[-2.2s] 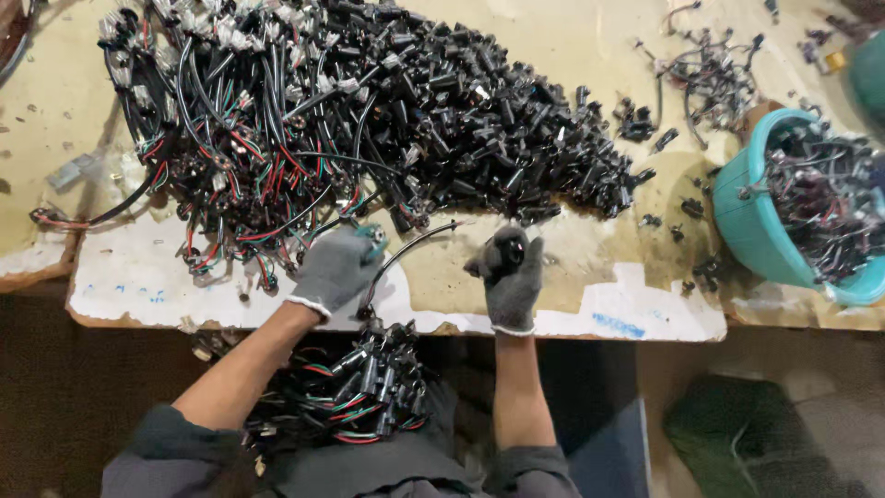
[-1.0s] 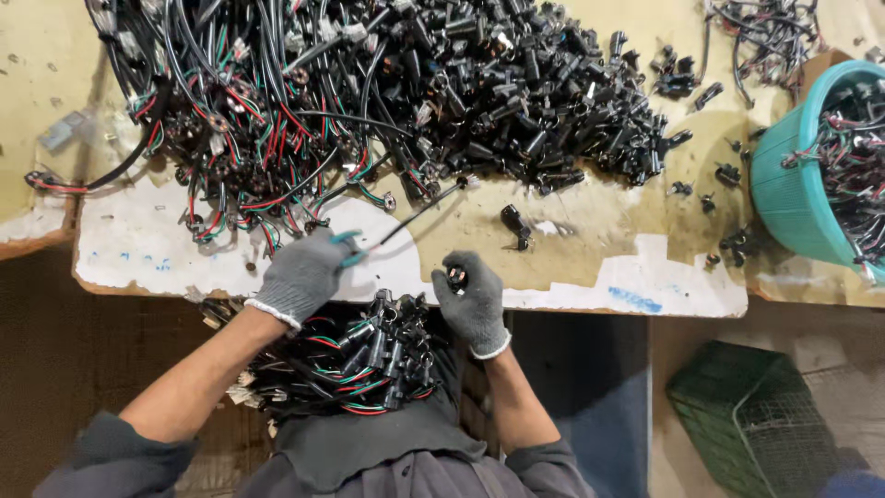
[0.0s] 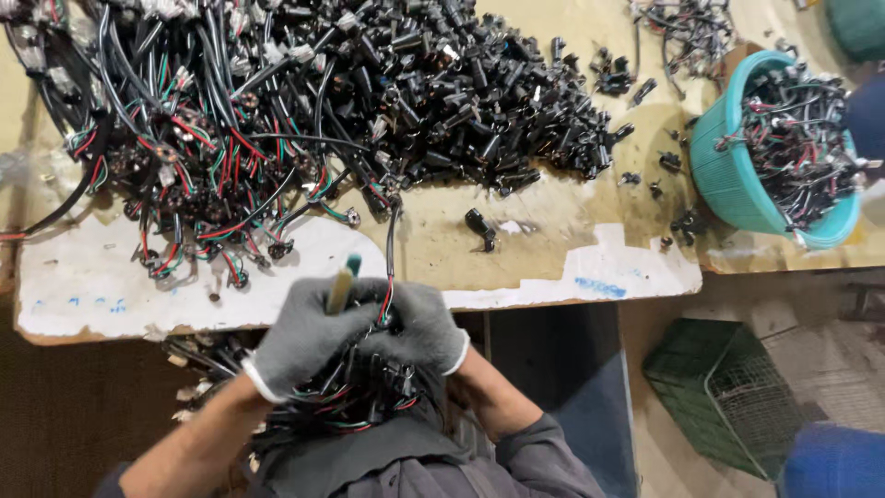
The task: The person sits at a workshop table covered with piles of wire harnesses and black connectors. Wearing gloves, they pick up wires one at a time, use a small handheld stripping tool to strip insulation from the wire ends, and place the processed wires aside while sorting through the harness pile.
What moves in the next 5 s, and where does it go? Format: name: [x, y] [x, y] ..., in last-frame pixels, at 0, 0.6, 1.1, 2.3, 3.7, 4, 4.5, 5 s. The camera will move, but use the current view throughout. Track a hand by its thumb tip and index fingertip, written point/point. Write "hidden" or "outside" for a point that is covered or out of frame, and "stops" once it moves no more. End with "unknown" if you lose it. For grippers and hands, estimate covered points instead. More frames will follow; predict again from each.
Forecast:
teal-handled pliers: [343, 285] [318, 331] [431, 469] [374, 284] [337, 261] [313, 221] [333, 251] [293, 232]
black wire harness: [391, 256] [334, 267] [308, 328] hidden hidden hidden hidden hidden
black socket connector: hidden hidden hidden [506, 259] [472, 256] [437, 213] [431, 257] [404, 289]
black wire harness: hidden hidden hidden [343, 248] [470, 232] hidden hidden hidden
left hand: [373, 308]/[380, 290] [386, 358]/[377, 363] [413, 448]/[448, 425] [389, 299]/[369, 299] [375, 273]/[371, 280] [351, 232]/[330, 232] [335, 264]/[320, 257] [348, 256]/[328, 239]
right hand: [363, 341]/[372, 294] [364, 369]/[358, 344] [364, 384]/[363, 364] [485, 252]/[493, 251] [455, 240]/[455, 244] [412, 199]/[417, 203] [404, 254]/[422, 251] [372, 293]/[394, 280]

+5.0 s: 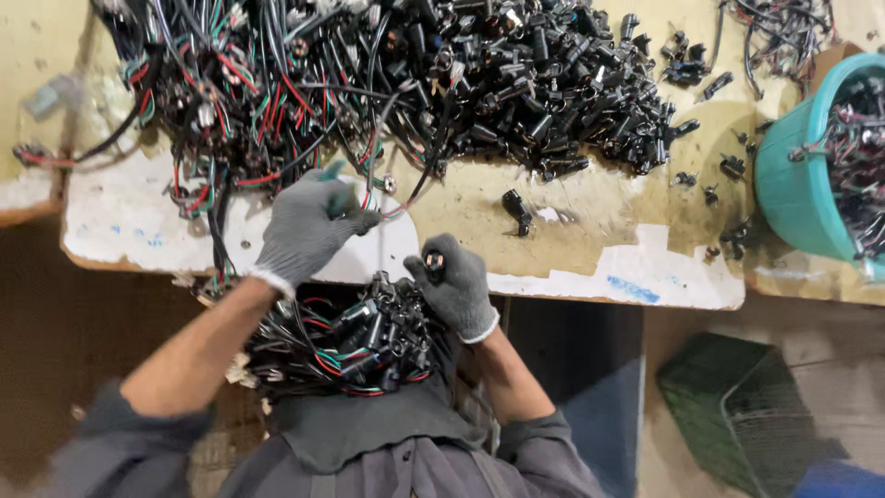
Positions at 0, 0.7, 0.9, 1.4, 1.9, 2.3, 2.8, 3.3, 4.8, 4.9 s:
teal-handled pliers: [333, 190] [389, 227] [392, 237] [283, 170] [432, 267] [425, 190] [355, 216] [362, 231] [370, 258] [370, 257]
black socket connector: [517, 212] [517, 212] [517, 212] [517, 212] [517, 212] [517, 212] [519, 190] [502, 237] [421, 297] [418, 298]
black wire harness: [425, 177] [429, 174] [429, 174] [429, 174] [429, 174] [429, 174] [408, 190] [417, 198] [434, 243] [434, 244]
left hand: [384, 222]/[366, 202] [413, 273]/[400, 256] [423, 274]/[416, 265] [340, 192]/[350, 173] [469, 331]/[456, 316] [421, 196]/[408, 195] [364, 222]/[353, 218] [359, 240]/[367, 236] [402, 292]/[412, 274] [405, 290]/[417, 275]
right hand: [402, 262]/[426, 252] [396, 295]/[389, 270] [425, 281]/[419, 253] [415, 261]/[431, 269] [398, 376]/[366, 326] [736, 190]/[773, 140] [508, 191]/[519, 189] [475, 227]/[486, 230] [388, 329]/[398, 265] [391, 329]/[388, 263]

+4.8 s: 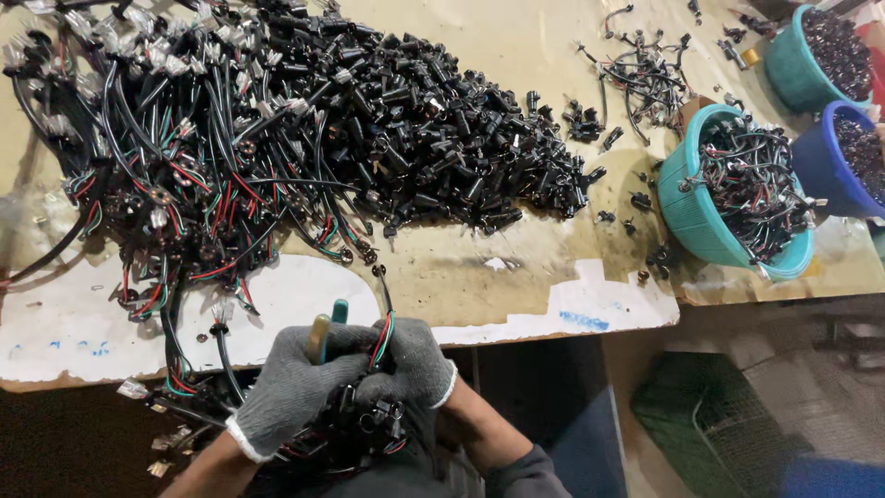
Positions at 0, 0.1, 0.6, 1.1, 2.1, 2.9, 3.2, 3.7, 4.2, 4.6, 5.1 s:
teal-handled pliers: [328, 332] [328, 331] [331, 395] [249, 225] [269, 133] [295, 132] [320, 185] [325, 306] [312, 298] [304, 308] [329, 314]
black wire harness: [386, 307] [386, 309] [333, 314] hidden hidden hidden hidden hidden hidden hidden hidden
black socket connector: hidden hidden hidden hidden hidden [436, 296] [503, 270] [538, 273] [461, 297] [446, 296] [433, 340]
left hand: [364, 360]/[372, 342] [367, 357]/[377, 341] [385, 391]/[386, 406] [290, 228]/[295, 241] [281, 118]/[236, 121] [304, 145]/[289, 128] [336, 208]/[315, 194] [332, 325]/[310, 324] [341, 298]/[327, 304] [307, 323]/[307, 316] [317, 326]/[321, 323]
right hand: [354, 402]/[357, 335] [357, 401]/[347, 335] [353, 407]/[348, 364] [617, 376]/[565, 223] [364, 227]/[366, 197] [446, 273]/[434, 283] [543, 246]/[529, 232] [588, 286]/[586, 237] [433, 289]/[431, 276] [470, 299]/[454, 276] [405, 335]/[414, 328]

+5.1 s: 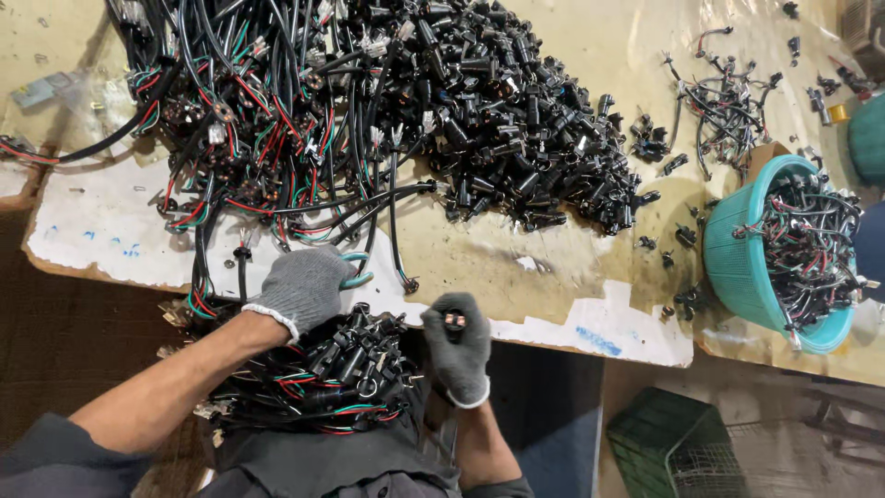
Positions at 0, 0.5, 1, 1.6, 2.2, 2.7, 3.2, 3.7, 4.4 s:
teal-handled pliers: [355, 270] [352, 270] [355, 278] [379, 345] [426, 365] [306, 168] [343, 279] [342, 276] [315, 219]
black socket connector: [454, 322] [402, 315] [398, 321] hidden hidden hidden hidden hidden hidden
black wire harness: [362, 219] [393, 243] [390, 244] [378, 259] [383, 259] hidden hidden hidden hidden
black wire harness: hidden hidden hidden hidden hidden [382, 192] [397, 251] [399, 255] [387, 230]
left hand: [341, 279]/[345, 277] [389, 299]/[394, 278] [388, 306]/[400, 285] [410, 357]/[403, 354] [447, 382]/[450, 347] [330, 180]/[302, 178] [343, 276]/[326, 275] [337, 292]/[351, 281] [349, 259]/[359, 236]
right hand: [427, 310]/[437, 306] [364, 346]/[400, 305] [362, 347]/[380, 290] [385, 336]/[377, 317] [397, 336]/[399, 294] [434, 308]/[438, 278] [364, 438]/[352, 419] [456, 183]/[474, 167] [425, 254]/[436, 247]

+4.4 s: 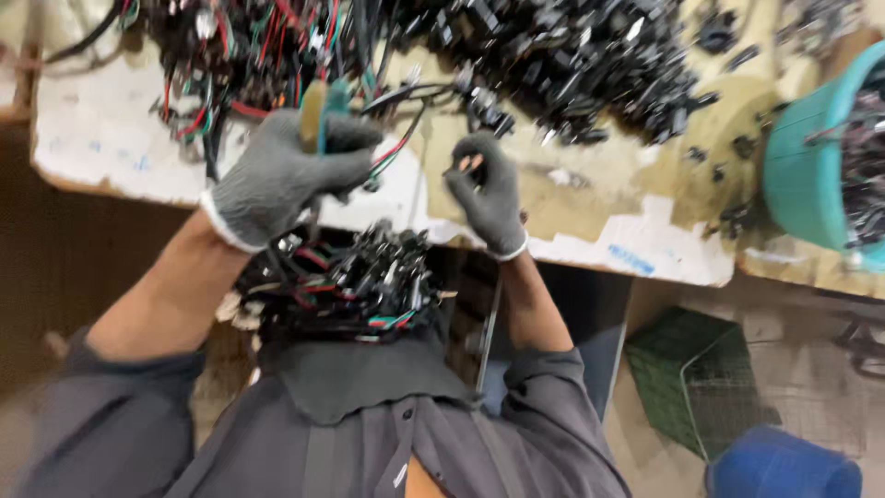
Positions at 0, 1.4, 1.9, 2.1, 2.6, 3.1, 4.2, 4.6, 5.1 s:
teal-handled pliers: [324, 122] [354, 146] [336, 196] [355, 208] [338, 179] [241, 195] [375, 181] [368, 171] [375, 179]
black wire harness: [405, 136] [437, 142] [437, 142] [437, 142] [437, 142] [437, 142] [413, 131] [420, 125] [430, 196]
black wire harness: hidden [376, 107] [368, 147] [379, 148] [397, 171] [405, 200] hidden hidden hidden
black socket connector: hidden hidden [546, 190] [480, 231] [427, 245] [398, 263] hidden hidden hidden
black socket connector: hidden hidden hidden hidden hidden hidden [506, 129] [509, 202] [435, 232]
left hand: [364, 167]/[375, 142] [380, 177]/[352, 164] [331, 212]/[340, 202] [341, 215]/[354, 206] [377, 217]/[385, 190] [357, 237]/[353, 235] [371, 186]/[374, 182] [377, 187]/[387, 170] [416, 208]/[424, 179]

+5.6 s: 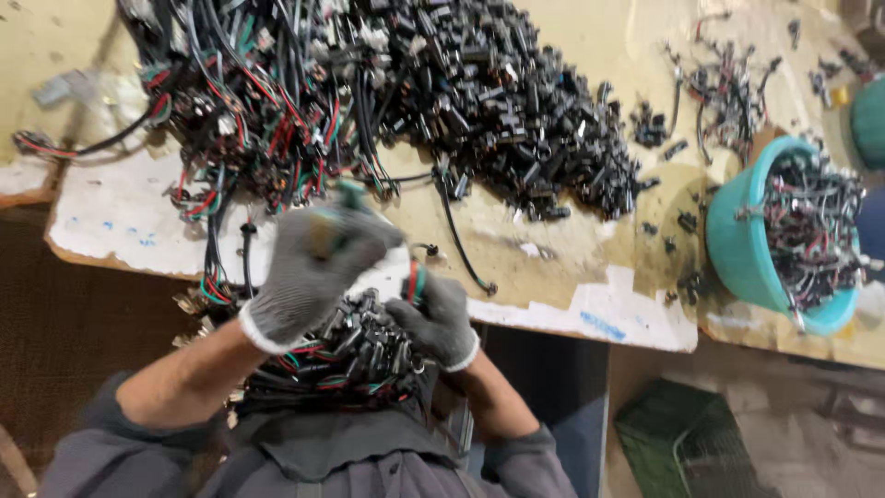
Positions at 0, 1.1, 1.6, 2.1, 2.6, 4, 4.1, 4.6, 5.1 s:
teal-handled pliers: [335, 219] [375, 202] [330, 224] [332, 222] [296, 183] [328, 175] [344, 177] [336, 240] [342, 220]
black wire harness: [416, 274] [340, 347] [340, 347] [340, 347] [340, 347] hidden hidden hidden hidden
black socket connector: hidden hidden hidden [474, 242] [420, 274] hidden hidden hidden hidden
black wire harness: hidden hidden hidden hidden hidden hidden hidden [391, 184] [387, 159]
left hand: [387, 249]/[398, 247] [381, 219]/[367, 213] [349, 228]/[334, 223] [343, 226]/[353, 212] [345, 220]/[351, 192] [353, 187]/[334, 184] [352, 189]/[327, 182] [360, 256]/[338, 250] [351, 239]/[344, 230]
right hand: [384, 308]/[388, 291] [428, 241]/[427, 220] [447, 203]/[448, 184] [453, 230]/[463, 228] [387, 271]/[411, 265] [404, 298]/[420, 269] [421, 245]/[445, 236] [421, 160]/[431, 164] [437, 137]/[448, 130]

